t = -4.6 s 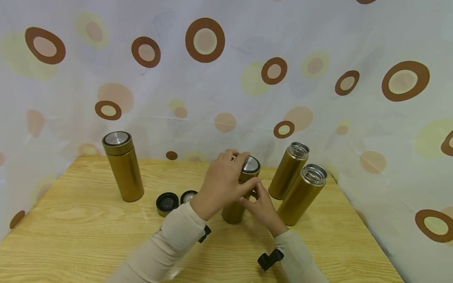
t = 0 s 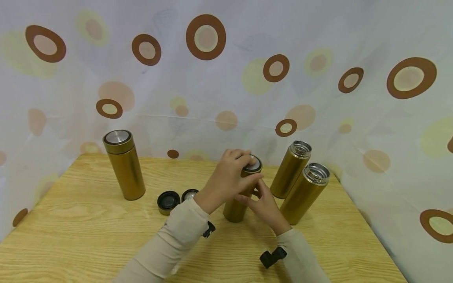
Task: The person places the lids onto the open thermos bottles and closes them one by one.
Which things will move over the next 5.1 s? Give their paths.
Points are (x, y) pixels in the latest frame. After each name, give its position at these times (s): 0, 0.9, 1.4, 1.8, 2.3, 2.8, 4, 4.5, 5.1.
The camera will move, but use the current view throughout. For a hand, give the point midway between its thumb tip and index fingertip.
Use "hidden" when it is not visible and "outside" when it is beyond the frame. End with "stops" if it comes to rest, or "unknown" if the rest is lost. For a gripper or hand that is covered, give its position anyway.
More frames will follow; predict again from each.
gold thermos bottle: (239, 198) (238, 198) (239, 210) (238, 199) (239, 195) (239, 195) (238, 195) (218, 199) (144, 196)
gold thermos lid with silver top: (252, 166) (252, 166) (255, 165) (252, 166) (250, 167) (250, 166) (247, 166) (224, 167) (149, 164)
left hand: (263, 170) (262, 169) (264, 167) (261, 171) (262, 166) (261, 166) (183, 199) (130, 214) (100, 219)
right hand: (246, 180) (246, 181) (247, 181) (246, 181) (246, 182) (245, 183) (244, 181) (223, 184) (152, 182)

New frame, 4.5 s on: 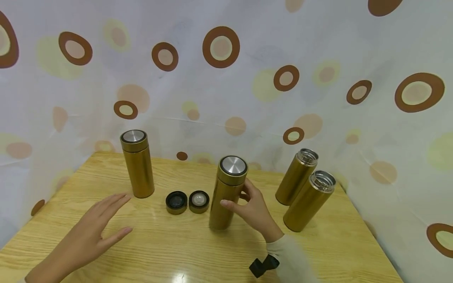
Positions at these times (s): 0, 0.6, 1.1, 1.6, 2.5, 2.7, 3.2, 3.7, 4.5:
gold thermos bottle: (226, 200) (157, 193) (132, 197) (124, 195) stops
gold thermos lid with silver top: (233, 169) (163, 163) (132, 166) (116, 164) stops
gold thermos bottle: (309, 202) (309, 202) (309, 202) (309, 202) (309, 202) (309, 202) (309, 202) (309, 202) (294, 196)
left hand: (142, 209) (114, 212) (108, 212) (107, 212) (112, 210) (111, 209) (111, 209) (115, 213) (127, 222)
right hand: (231, 186) (164, 180) (139, 181) (132, 182) (141, 181) (165, 174) (267, 165) (328, 178) (302, 181)

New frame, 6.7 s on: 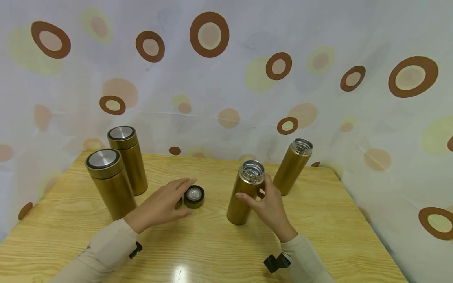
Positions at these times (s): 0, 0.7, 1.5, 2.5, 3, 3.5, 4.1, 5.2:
gold thermos lid with silver top: (194, 197) (194, 197) (196, 196) (198, 179) (205, 170) (211, 162) (236, 152) (256, 166)
left hand: (201, 194) (207, 193) (206, 191) (206, 177) (214, 168) (217, 159) (243, 149) (266, 171)

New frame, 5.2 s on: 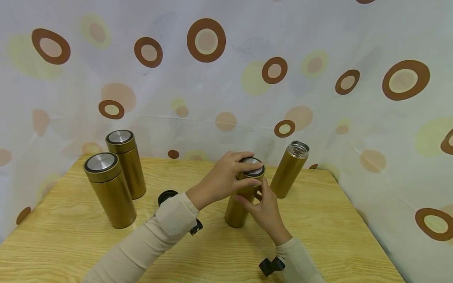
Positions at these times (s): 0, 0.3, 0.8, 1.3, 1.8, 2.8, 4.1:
left hand: (263, 173) (263, 173) (260, 164) (256, 168) (255, 165) (257, 170) (258, 168)

